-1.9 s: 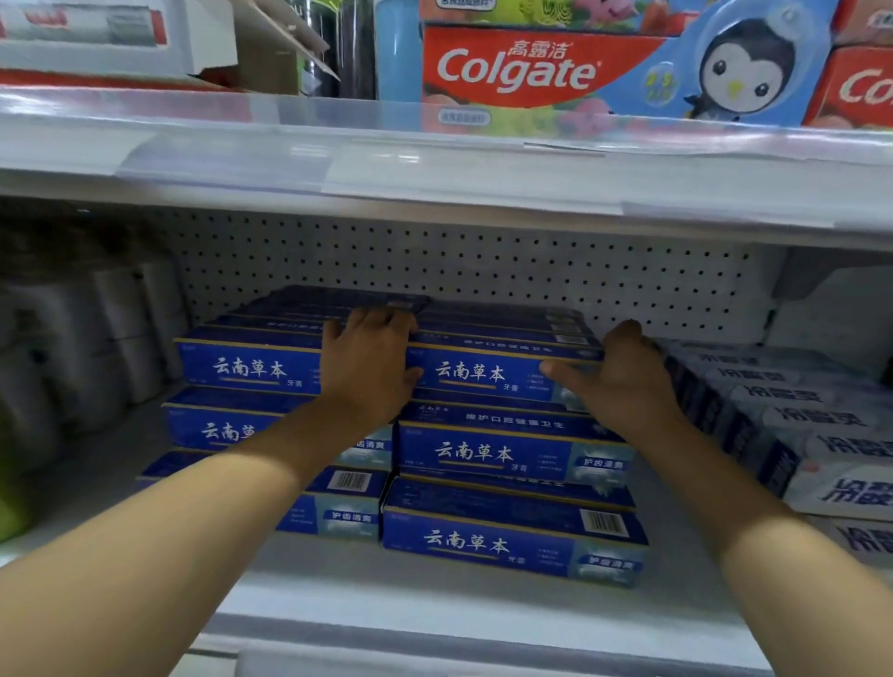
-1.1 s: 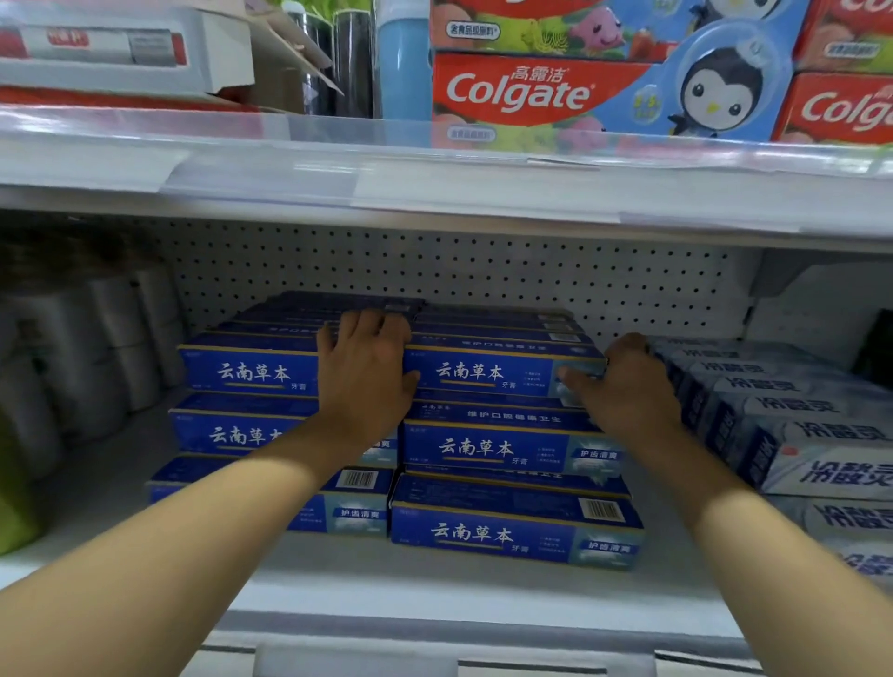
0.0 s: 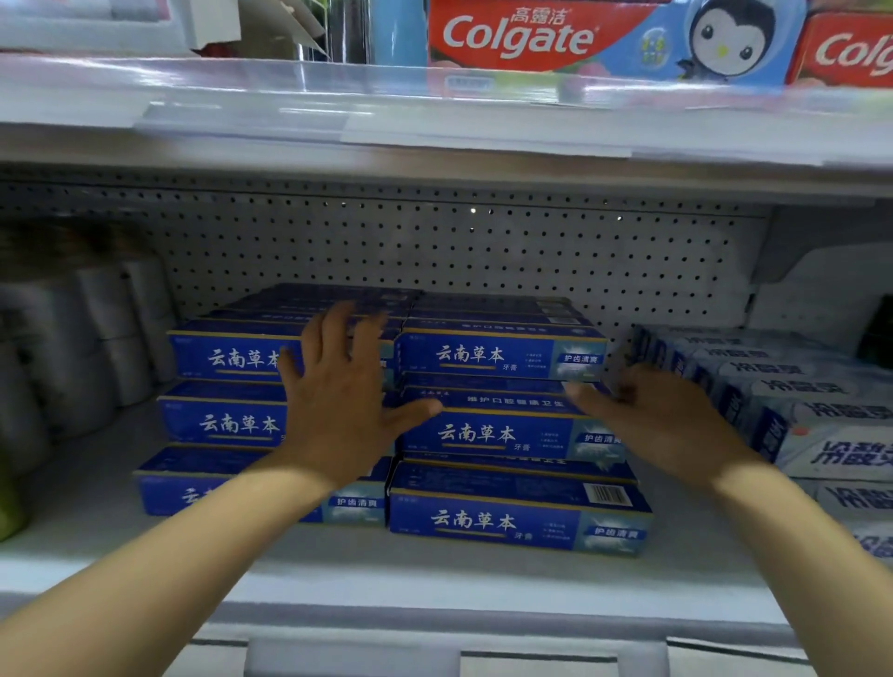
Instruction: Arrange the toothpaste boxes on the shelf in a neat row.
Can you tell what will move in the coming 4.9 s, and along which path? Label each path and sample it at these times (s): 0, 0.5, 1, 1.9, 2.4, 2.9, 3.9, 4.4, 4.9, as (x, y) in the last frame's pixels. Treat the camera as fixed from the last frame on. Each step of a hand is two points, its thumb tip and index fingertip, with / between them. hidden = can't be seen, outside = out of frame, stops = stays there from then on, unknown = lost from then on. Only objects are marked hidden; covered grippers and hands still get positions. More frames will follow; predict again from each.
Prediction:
left hand: (443, 396)/(378, 318) (439, 433)/(393, 324) (472, 520)/(439, 450) (454, 496)/(398, 418) (491, 486)/(431, 407) (592, 493)/(581, 379) (614, 445)/(583, 377) (599, 445)/(565, 382) (618, 383)/(572, 335)
right hand: (565, 379)/(595, 411) (550, 415)/(587, 416) (587, 514)/(609, 498) (629, 421)/(626, 478) (647, 418)/(629, 449) (640, 441)/(613, 459) (625, 397)/(599, 422) (602, 421)/(587, 429) (603, 366)/(583, 376)

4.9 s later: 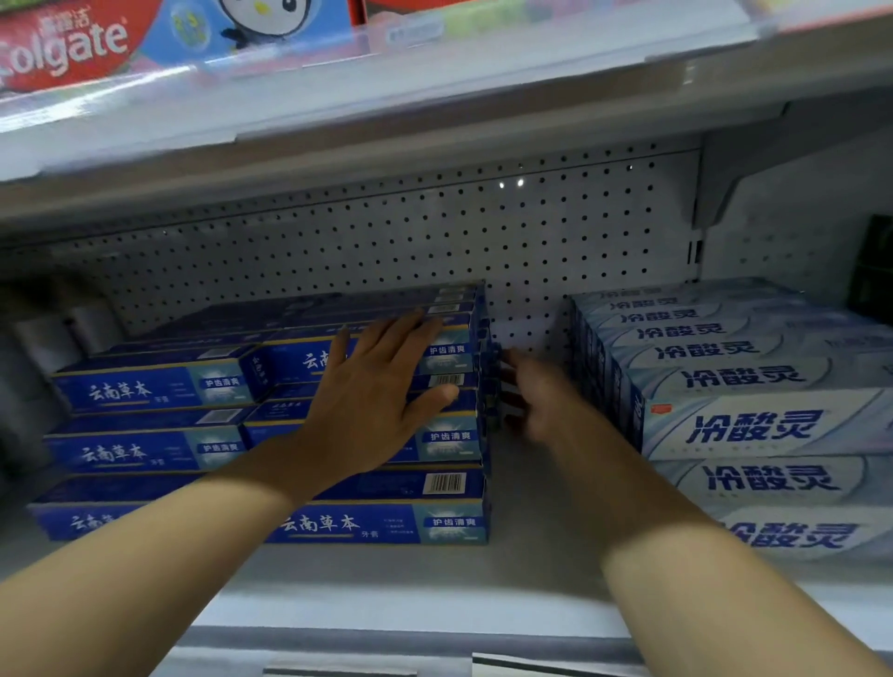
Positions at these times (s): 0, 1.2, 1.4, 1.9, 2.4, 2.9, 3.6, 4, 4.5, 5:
left hand: (456, 375)/(436, 325) (422, 350)/(417, 303) (420, 342)/(411, 299) (420, 345)/(415, 309) (419, 341)/(412, 310) (404, 360)/(398, 316) (401, 405)/(389, 342) (387, 453)/(384, 386) (388, 454)/(384, 386) (375, 391)/(370, 337)
right hand: (501, 350)/(482, 363) (504, 329)/(492, 329) (516, 341)/(494, 352) (520, 340)/(489, 357) (526, 347)/(503, 359) (523, 348)/(504, 359) (516, 361)/(494, 383) (515, 347)/(493, 369) (508, 348)/(481, 370) (509, 327)/(496, 354)

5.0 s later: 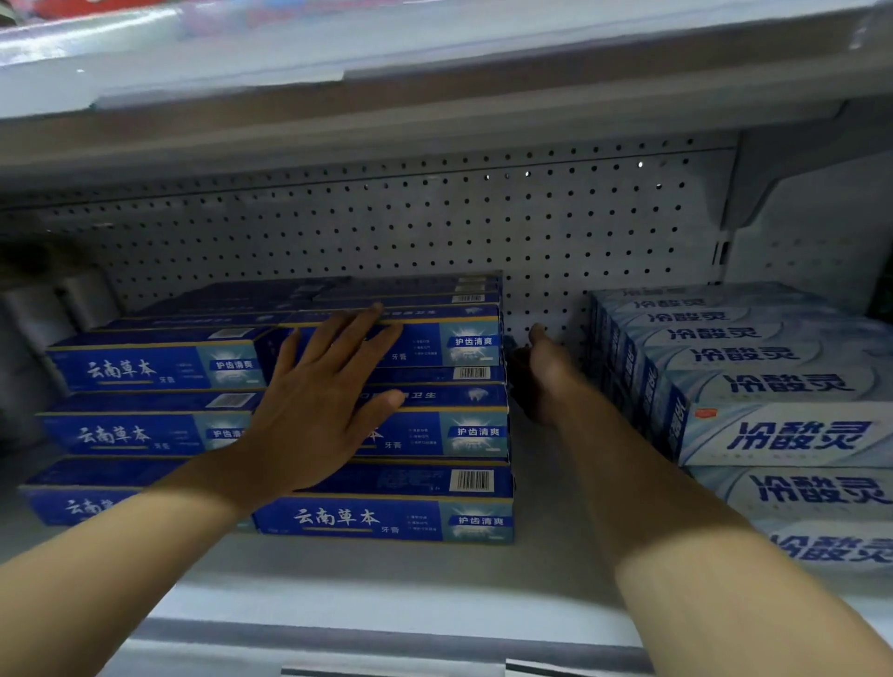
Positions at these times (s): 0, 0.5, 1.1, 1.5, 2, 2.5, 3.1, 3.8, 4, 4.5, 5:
left hand: (401, 381)/(393, 325) (378, 361)/(378, 311) (392, 355)/(387, 309) (411, 351)/(406, 295) (419, 349)/(407, 298) (414, 334)/(400, 289) (395, 340)/(392, 295) (412, 348)/(394, 294) (422, 435)/(400, 313) (421, 442)/(399, 308) (412, 435)/(389, 306)
right hand: (530, 321)/(511, 348) (535, 317)/(519, 339) (535, 320)/(521, 339) (524, 324)/(511, 341) (528, 329)/(509, 335) (518, 298)/(504, 296) (522, 296)/(504, 302) (518, 316)/(499, 320) (517, 307)/(499, 310) (510, 300)/(490, 308) (510, 297)/(490, 307)

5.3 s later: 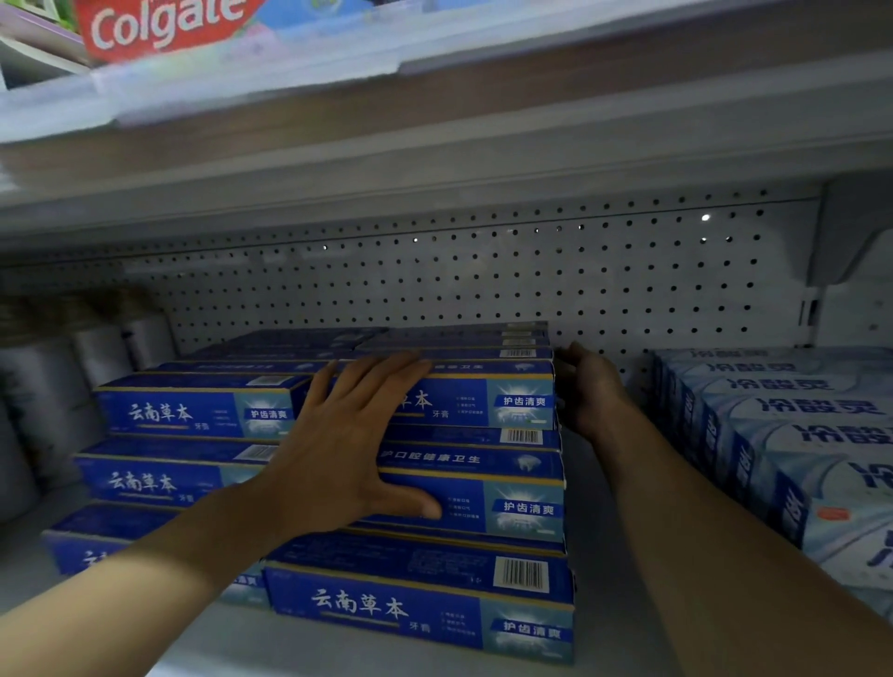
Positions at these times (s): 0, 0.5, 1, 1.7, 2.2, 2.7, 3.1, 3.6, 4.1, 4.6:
blue toothpaste box: (434, 398) (434, 398) (433, 396) (432, 400) (429, 403) (435, 411) (431, 410) (432, 409) (431, 412) (427, 416)
left hand: (447, 511)/(429, 355) (441, 415)/(421, 347) (449, 412)/(431, 351) (443, 410)/(423, 336) (426, 408)/(418, 350) (444, 411)/(415, 365) (433, 428)/(417, 358) (432, 436)/(427, 346) (421, 444)/(424, 354) (408, 437)/(418, 361)
right hand: (564, 346)/(543, 353) (562, 331)/(534, 352) (533, 319)/(515, 342) (532, 327)/(523, 340) (532, 326)/(517, 348) (522, 323)/(518, 345) (512, 337)/(520, 342) (521, 317)/(533, 320) (526, 340)/(549, 322) (503, 357)/(531, 325)

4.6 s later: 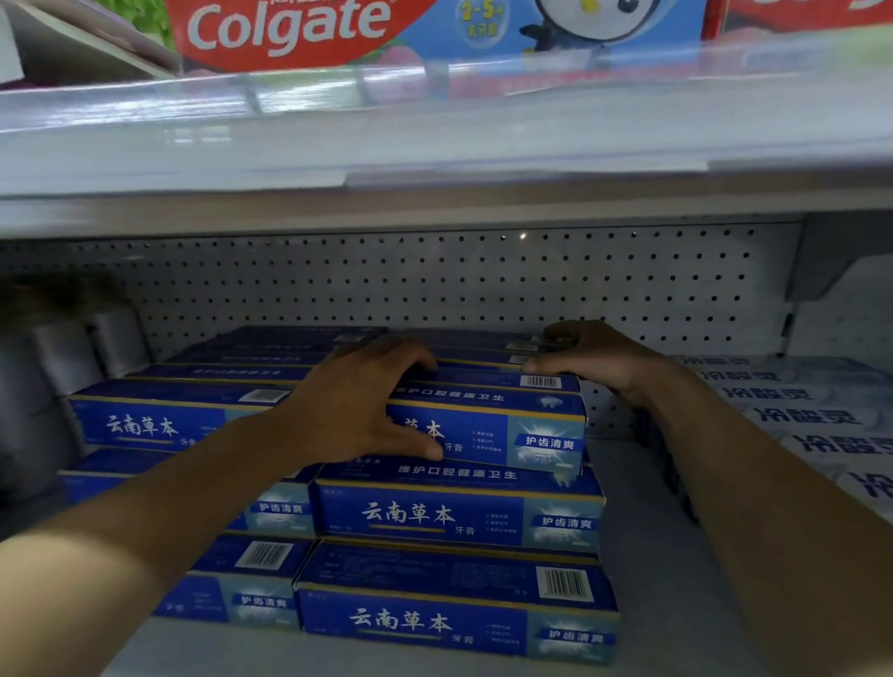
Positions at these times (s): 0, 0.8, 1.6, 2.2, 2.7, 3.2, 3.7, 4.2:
blue toothpaste box: (472, 338) (471, 338) (477, 343) (483, 344) (492, 342) (498, 349) stops
left hand: (448, 452)/(441, 370) (466, 473)/(450, 369) (476, 482)/(443, 380) (469, 487)/(438, 374) (474, 487)/(432, 363) (427, 546)/(412, 385) (439, 526)/(416, 386) (486, 473)/(435, 383)
right hand: (518, 364)/(538, 330) (529, 386)/(523, 335) (552, 355)/(541, 338) (543, 360)/(548, 335) (580, 330)/(582, 321) (567, 544)/(565, 389) (564, 522)/(563, 386) (597, 418)/(587, 404)

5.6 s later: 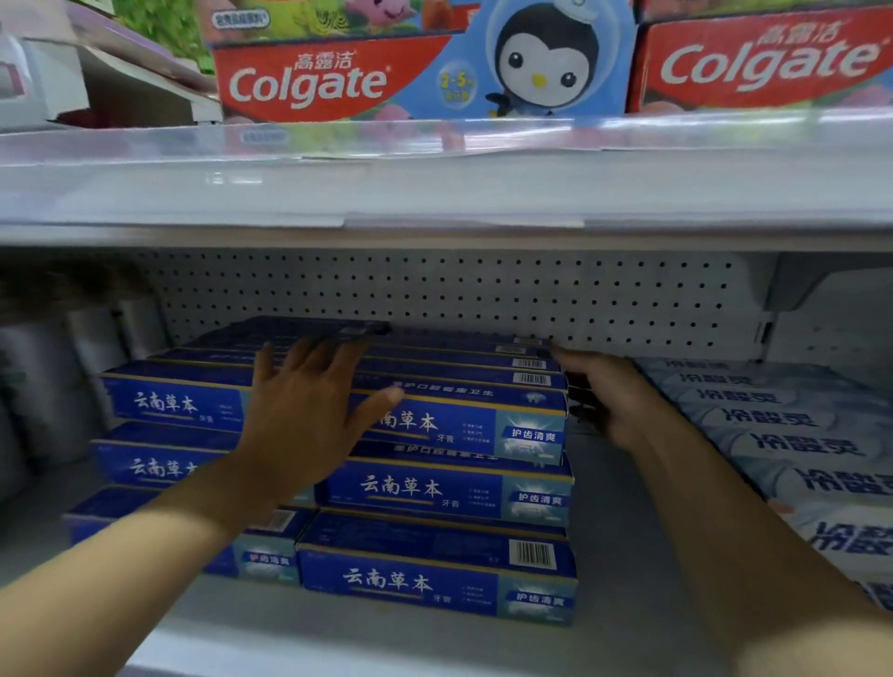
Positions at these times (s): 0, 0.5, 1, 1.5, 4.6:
blue toothpaste box: (441, 417) (452, 416) (468, 419) (493, 415) (504, 422)
left hand: (399, 380)/(357, 357) (384, 377)/(356, 348) (223, 338)/(210, 331) (180, 342)/(174, 336) (163, 321)/(188, 336)
right hand: (541, 346)/(543, 361) (543, 334)/(545, 353) (554, 330)/(555, 352) (538, 347)/(535, 344) (552, 318)/(570, 344)

